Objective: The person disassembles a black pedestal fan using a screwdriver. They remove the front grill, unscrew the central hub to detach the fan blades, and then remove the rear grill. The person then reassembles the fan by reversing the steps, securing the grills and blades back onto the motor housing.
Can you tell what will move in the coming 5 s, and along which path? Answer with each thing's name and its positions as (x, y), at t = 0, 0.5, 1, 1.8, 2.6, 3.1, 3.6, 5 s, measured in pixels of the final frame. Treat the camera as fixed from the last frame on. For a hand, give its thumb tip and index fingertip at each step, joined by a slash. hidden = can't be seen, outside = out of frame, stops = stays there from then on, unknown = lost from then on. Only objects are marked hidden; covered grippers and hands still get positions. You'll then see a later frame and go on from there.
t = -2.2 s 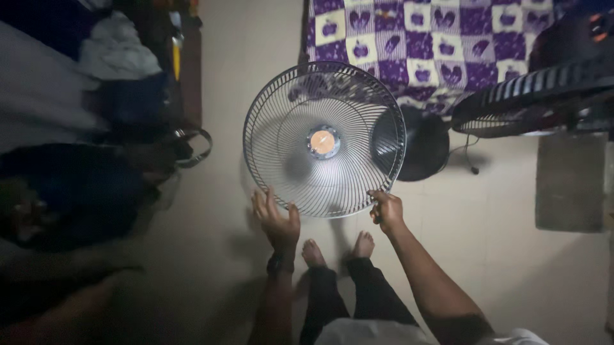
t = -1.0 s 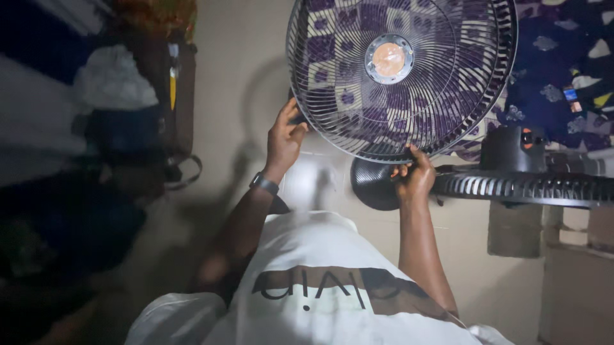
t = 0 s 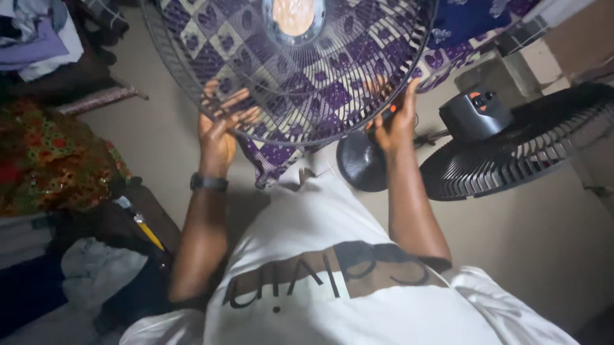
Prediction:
round wire front fan grill: (292, 34) outside (286, 47) (298, 90) (289, 87) stops
orange and black screwdriver: (391, 109) (386, 52) (356, 85) (318, 119) (319, 107) (323, 94) (309, 83) (254, 145)
left hand: (234, 120)/(215, 85) (238, 61)/(216, 26) (251, 87)/(236, 82) (297, 122)/(289, 111) (299, 116)/(298, 98) (291, 101)/(296, 86) (304, 95)/(310, 81) (244, 135)/(249, 136)
right hand: (418, 83)/(381, 88) (405, 26)/(389, 23) (359, 71)/(352, 68) (315, 112)/(312, 115) (322, 98)/(320, 92) (319, 84)/(318, 79) (307, 105)/(305, 88) (265, 150)/(262, 144)

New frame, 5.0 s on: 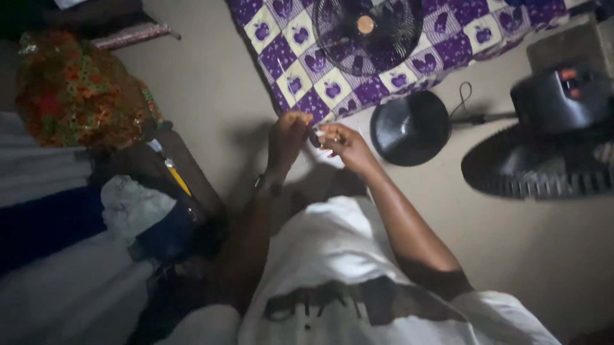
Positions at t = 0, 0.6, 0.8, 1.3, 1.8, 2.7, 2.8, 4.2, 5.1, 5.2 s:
orange and black screwdriver: (315, 137) (281, 87) (276, 85) (293, 91) (335, 119) (375, 97) (385, 44) stops
yellow-handled screwdriver: hidden (308, 59) (306, 71) (301, 80) (334, 71) (341, 117) (351, 126) (435, 155) (580, 85) (573, 85)
left hand: (303, 119)/(308, 120) (283, 90)/(284, 91) (281, 94)/(282, 97) (295, 103)/(294, 96) (333, 94)/(339, 90) (348, 133)/(346, 132) (354, 146)/(351, 146) (388, 158)/(395, 154) (495, 96)/(494, 85) (493, 104)/(487, 89)
right hand: (325, 142)/(321, 130) (289, 66)/(286, 79) (291, 69)/(281, 82) (303, 102)/(297, 105) (337, 107)/(330, 108) (375, 101)/(377, 97) (372, 104)/(369, 103) (475, 165)/(463, 154) outside/(582, 96) outside/(585, 89)

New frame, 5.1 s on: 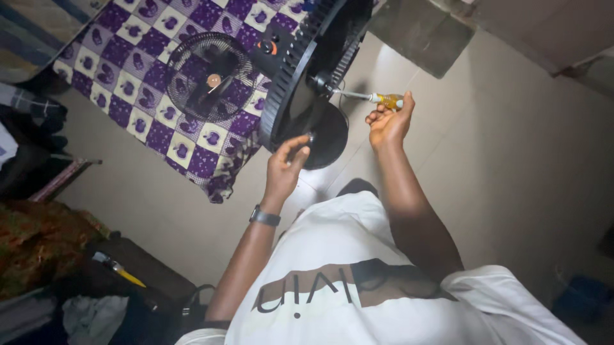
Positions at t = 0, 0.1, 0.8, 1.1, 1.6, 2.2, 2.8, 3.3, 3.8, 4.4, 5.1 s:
yellow-handled screwdriver: (379, 99) (375, 101) (381, 114) (396, 128) (362, 177) (367, 193) (368, 196) (372, 193) (368, 188) (364, 192) (361, 192)
small black hub cap nut: (326, 89) (326, 89) (326, 89) (326, 89) (338, 137) (351, 189) (352, 194) (348, 199) (348, 193) (343, 196) (345, 203)
black fan blades: (315, 82) (315, 82) (315, 82) (315, 82) (333, 160) (334, 162) (333, 161) (329, 163) (329, 160) (323, 161) (326, 165)
left hand: (306, 154)/(305, 143) (315, 156)/(309, 144) (296, 175)/(299, 183) (320, 196)/(324, 205) (340, 176)/(326, 170) (337, 176)/(330, 180) (339, 177)/(336, 168) (334, 180)/(333, 170) (330, 175)/(328, 175) (322, 189)/(327, 166) (326, 190)/(331, 168)
right hand: (411, 97)/(388, 104) (409, 89)/(385, 98) (408, 103)/(384, 113) (417, 106)/(402, 115) (358, 145)/(358, 152) (349, 163)/(347, 179) (348, 172)/(347, 185) (344, 179)/(345, 188) (341, 177)/(348, 183) (337, 180)/(342, 187) (337, 189)/(346, 188)

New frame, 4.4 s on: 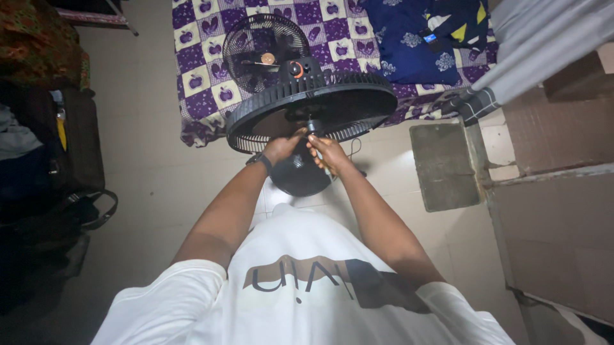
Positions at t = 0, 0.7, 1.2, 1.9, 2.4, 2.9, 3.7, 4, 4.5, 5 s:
yellow-handled screwdriver: (323, 164) (322, 161) (317, 161) hidden hidden (310, 167) (312, 177) (322, 155) (323, 164) (322, 164)
small black hub cap nut: (314, 133) (313, 136) (311, 135) (314, 134) (310, 132) (301, 136) (309, 143) stops
black fan blades: (312, 116) (311, 121) (309, 118) (310, 118) (307, 116) (299, 121) (306, 126) stops
left hand: (292, 143)/(310, 128) (294, 147)/(312, 132) (303, 139)/(307, 133) (295, 144)/(301, 141) (293, 140)/(308, 127) (285, 148)/(299, 130) (299, 140)/(295, 139) (304, 140)/(300, 136) (300, 145)/(297, 141) (288, 136)/(297, 135)
right hand: (311, 138)/(310, 149) (307, 142)/(313, 151) (306, 141)/(312, 152) (304, 141)/(313, 149) (305, 140)/(315, 143) (305, 137)/(299, 148) (312, 142)/(306, 153) (307, 147)/(319, 147) (312, 155)/(315, 150) (310, 154)/(315, 146)

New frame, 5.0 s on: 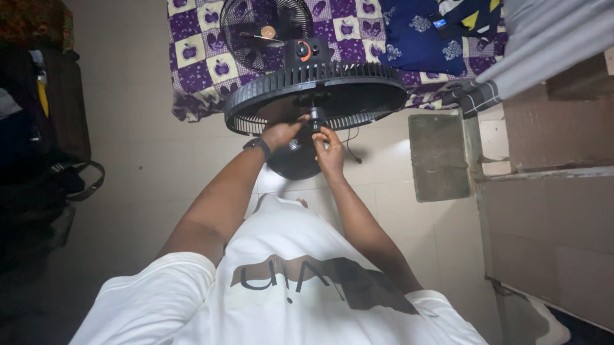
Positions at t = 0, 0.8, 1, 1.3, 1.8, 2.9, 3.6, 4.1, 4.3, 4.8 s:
yellow-handled screwdriver: (326, 147) (323, 144) (316, 155) (317, 156) (317, 158) (317, 162) (320, 159) (316, 155) (306, 161) (245, 158)
small black hub cap nut: (318, 125) (323, 129) (324, 129) (325, 127) (324, 126) (327, 123) (333, 117) (320, 106) (280, 114) (9, 116)
black fan blades: (315, 104) (315, 107) (316, 109) (317, 108) (316, 107) (316, 106) (320, 99) (311, 93) (286, 87) (286, 87)
left hand: (293, 113)/(302, 112) (304, 126)/(303, 122) (307, 124)/(304, 120) (307, 124)/(305, 119) (305, 125)/(304, 126) (299, 130)/(309, 118) (294, 126)/(313, 111) (290, 125)/(296, 112) (285, 125)/(284, 124) (214, 140)/(220, 130)
right hand: (315, 136)/(320, 128) (311, 131)/(319, 132) (317, 131)/(314, 136) (313, 132)/(315, 134) (317, 128)/(316, 132) (323, 126)/(311, 133) (317, 129)/(308, 136) (309, 133)/(308, 134) (294, 138)/(293, 138) (225, 144)/(226, 132)

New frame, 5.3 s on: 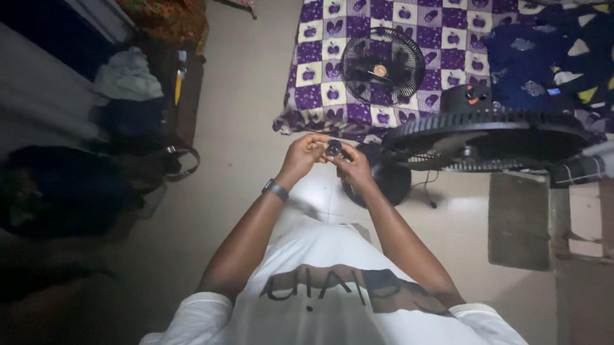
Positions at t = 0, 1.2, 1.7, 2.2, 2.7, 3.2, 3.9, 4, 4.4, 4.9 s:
yellow-handled screwdriver: hidden (379, 146) (353, 141) (342, 136) (334, 131) (355, 135) (377, 253) (382, 265) (424, 267) (444, 197)
small black hub cap nut: (333, 149) (416, 97) (372, 57) (353, 84) (362, 64) stops
left hand: (325, 145)/(327, 139) (362, 107)/(366, 105) (338, 109)/(349, 99) (328, 122)/(339, 111) (325, 119)/(334, 111) (343, 115)/(356, 108) (361, 227)/(379, 219) (372, 237)/(389, 228) (413, 222)/(430, 206) (421, 153)/(420, 133)
right hand: (331, 157)/(331, 146) (389, 119)/(385, 125) (366, 112)/(362, 115) (349, 108)/(346, 110) (350, 113)/(348, 116) (379, 115)/(376, 114) (418, 236)/(410, 232) (425, 249)/(419, 243) (470, 254)/(462, 248) (487, 181)/(477, 178)

